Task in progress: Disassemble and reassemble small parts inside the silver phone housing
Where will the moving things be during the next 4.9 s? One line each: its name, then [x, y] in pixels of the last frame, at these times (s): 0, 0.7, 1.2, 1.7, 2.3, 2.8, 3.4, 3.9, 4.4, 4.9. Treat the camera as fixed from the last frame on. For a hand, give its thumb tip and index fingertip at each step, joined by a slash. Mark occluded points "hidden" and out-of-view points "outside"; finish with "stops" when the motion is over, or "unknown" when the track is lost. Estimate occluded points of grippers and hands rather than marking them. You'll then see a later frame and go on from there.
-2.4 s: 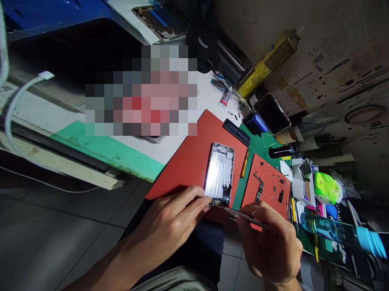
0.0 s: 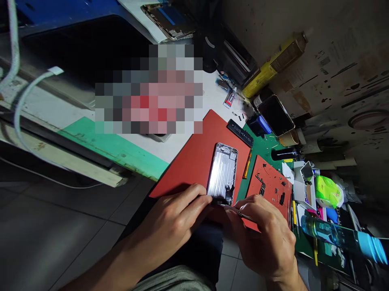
left hand: [191, 204]/[213, 204] [202, 207]/[213, 206] [204, 207]/[214, 204] [206, 206]/[215, 203] [203, 206]/[214, 204] [204, 204]/[217, 199] [199, 207]/[219, 197] [202, 206]/[219, 196] [198, 204]/[219, 196] [188, 207]/[219, 196]
right hand: [237, 214]/[237, 219] [243, 218]/[250, 217] [241, 220]/[240, 229] [239, 215]/[239, 236] [238, 214]/[245, 218] [238, 218]/[238, 222] [235, 209]/[236, 227] [234, 207]/[237, 228] [240, 209]/[245, 219] [238, 205]/[243, 217]

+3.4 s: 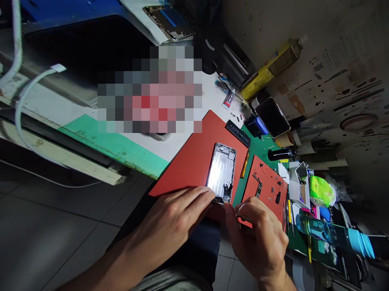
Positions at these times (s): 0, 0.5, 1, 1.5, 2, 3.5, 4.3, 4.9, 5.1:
left hand: [198, 205]/[217, 195] [201, 204]/[217, 194] [196, 202]/[217, 194] [187, 205]/[217, 194] [197, 204]/[217, 194] [184, 207]/[216, 194] [185, 205]/[217, 194] [200, 202]/[217, 193] [201, 203]/[217, 195]
right hand: [233, 206]/[235, 222] [232, 204]/[235, 223] [238, 206]/[243, 215] [236, 202]/[241, 213] [232, 204]/[233, 213] [235, 202]/[242, 207] [232, 199]/[237, 206] [229, 203]/[230, 213] [228, 204]/[227, 212]

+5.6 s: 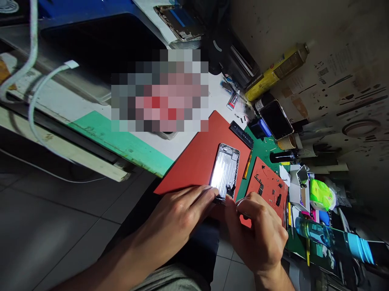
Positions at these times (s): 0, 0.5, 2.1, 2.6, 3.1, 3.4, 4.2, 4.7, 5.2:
silver precision screwdriver with red cap: [239, 209] [238, 208] [298, 247] [292, 229] [290, 228] [268, 212] [256, 212] [259, 214] [259, 214]
right hand: [234, 200]/[234, 218] [233, 201]/[232, 218] [287, 242]/[308, 249] [288, 225]/[297, 231] [289, 224]/[297, 230] [267, 213]/[275, 214] [253, 214]/[267, 212] stops

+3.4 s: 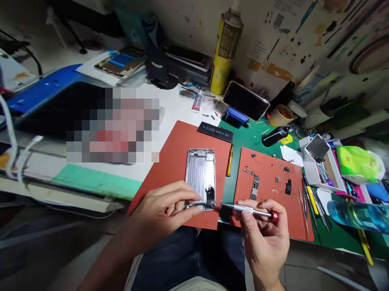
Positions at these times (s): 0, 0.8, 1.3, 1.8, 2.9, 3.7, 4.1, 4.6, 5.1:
silver precision screwdriver with red cap: [249, 210] [237, 212] [239, 215] [237, 214] [234, 223] [225, 219] [218, 220] [212, 218] [211, 221]
left hand: [197, 205]/[202, 204] [198, 206]/[198, 213] [198, 207]/[200, 214] [198, 205]/[201, 213] [188, 199]/[192, 205] [189, 202]/[198, 203] stops
right hand: [247, 211]/[261, 210] [234, 215]/[249, 210] [234, 217]/[249, 213] [234, 217]/[247, 212] [235, 226]/[242, 214] [221, 220]/[219, 214] [215, 222]/[207, 217] [212, 215]/[208, 221] [210, 219]/[205, 227]

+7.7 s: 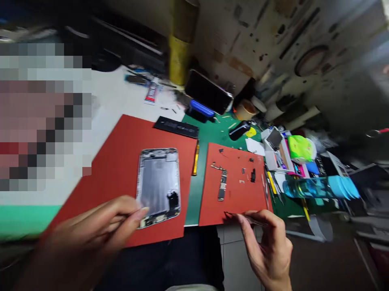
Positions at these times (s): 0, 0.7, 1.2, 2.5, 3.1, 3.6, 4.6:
silver precision screwdriver with red cap: [252, 221] [266, 200] [255, 212] [205, 225] [207, 226] [206, 226] [191, 229]
right hand: [245, 221]/[256, 214] [263, 199]/[274, 200] [249, 211]/[264, 211] [199, 228]/[213, 223] [202, 227]/[216, 222] [200, 227]/[215, 221] [181, 231]/[185, 225]

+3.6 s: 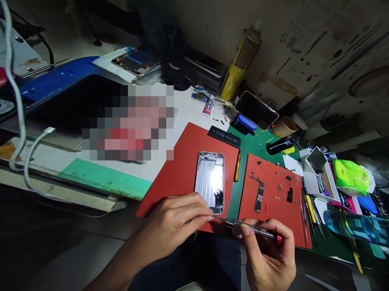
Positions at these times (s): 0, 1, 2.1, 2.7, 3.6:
silver precision screwdriver with red cap: [250, 229] [242, 226] [219, 223] [221, 222] [219, 227]
left hand: [207, 214]/[217, 218] [199, 197]/[199, 204] [201, 200]/[201, 208] stops
right hand: [243, 228]/[261, 226] [230, 226]/[238, 220] [219, 226]/[211, 225] [219, 220]/[212, 227] [215, 220]/[209, 233]

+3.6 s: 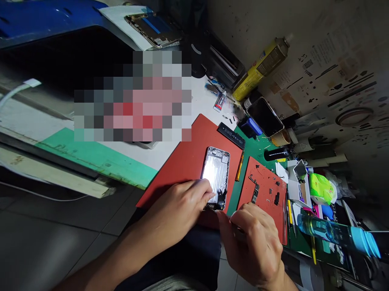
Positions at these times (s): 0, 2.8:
silver precision screwdriver with red cap: [233, 223] [276, 223]
right hand: [228, 216]/[226, 228] [279, 219]/[284, 225]

